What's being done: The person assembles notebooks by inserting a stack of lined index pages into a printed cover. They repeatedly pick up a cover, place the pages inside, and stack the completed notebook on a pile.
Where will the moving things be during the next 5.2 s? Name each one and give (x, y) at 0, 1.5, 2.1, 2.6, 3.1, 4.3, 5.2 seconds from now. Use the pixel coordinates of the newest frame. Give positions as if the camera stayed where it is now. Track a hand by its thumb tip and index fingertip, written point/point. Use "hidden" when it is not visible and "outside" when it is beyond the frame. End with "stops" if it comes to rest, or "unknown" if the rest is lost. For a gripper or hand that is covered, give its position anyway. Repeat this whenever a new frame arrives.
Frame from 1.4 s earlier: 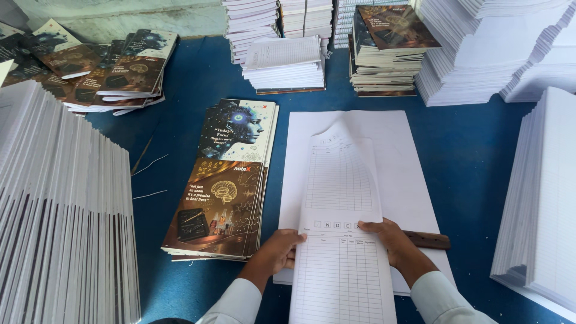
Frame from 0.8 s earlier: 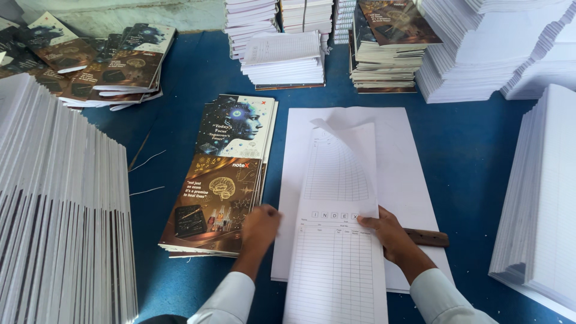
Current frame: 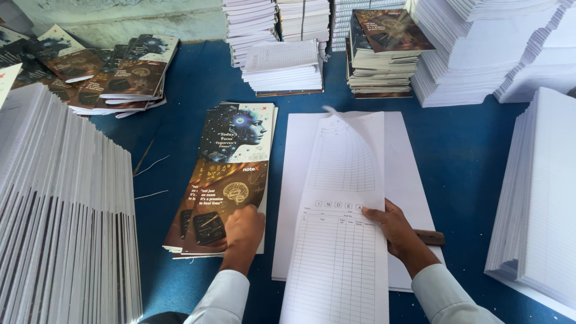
stack of lined index pages: (340, 216) (375, 215) (368, 210) (356, 205) (352, 191) hidden hidden
printed noteX notebook cover: (230, 173) (318, 204) (313, 201) (334, 193) (338, 182) stops
left hand: (259, 213)/(254, 218) (340, 252)/(330, 252) (293, 213)/(273, 201) (293, 209)/(292, 188) (283, 185)/(291, 180) (280, 181)/(294, 183) (280, 181)/(292, 182)
right hand: (362, 209)/(364, 201) (380, 207)/(380, 200) (376, 204)/(375, 196) (377, 199)/(371, 190) (376, 197)/(368, 181) (370, 200)/(363, 191) (368, 201)/(361, 194)

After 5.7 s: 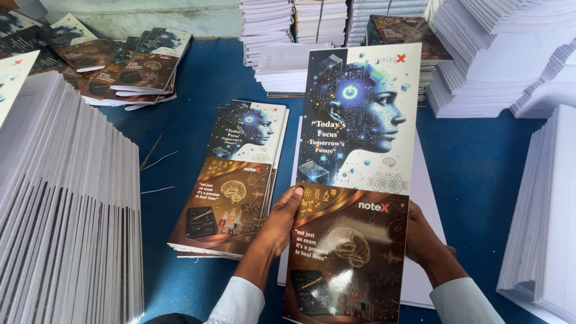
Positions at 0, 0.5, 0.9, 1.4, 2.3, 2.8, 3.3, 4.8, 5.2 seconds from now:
printed noteX notebook cover: (353, 189) (352, 191) (348, 193) (352, 187) (157, 112) outside outside outside outside
left hand: (299, 188)/(309, 188) (313, 197)/(316, 190) (313, 196)/(317, 192) (311, 191)/(317, 181) (17, 109)/(35, 90) outside outside outside outside
right hand: (380, 213)/(374, 204) (383, 207)/(377, 203) (406, 184)/(389, 174) (391, 186)/(387, 172) (354, 215)/(357, 215) (347, 235)/(365, 225) (351, 246)/(366, 229) (355, 258)/(361, 229) (354, 257)/(360, 230)

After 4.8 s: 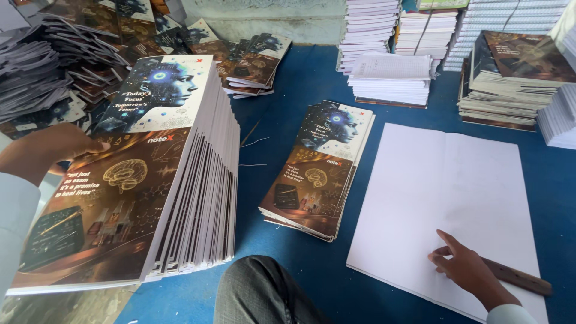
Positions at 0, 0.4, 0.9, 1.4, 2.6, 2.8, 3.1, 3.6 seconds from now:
printed noteX notebook cover: (135, 148) (132, 134) (205, 58) stops
left hand: (107, 146)/(89, 150) (150, 118)/(149, 101) (307, 122)/(309, 107) (373, 196)/(365, 177) (379, 218)/(375, 217) (386, 221)/(378, 214) stops
right hand: (432, 258)/(441, 234) (432, 256)/(441, 234) (433, 258)/(439, 234) (437, 259)/(443, 235) (405, 241)/(407, 242) (399, 237)/(393, 243) stops

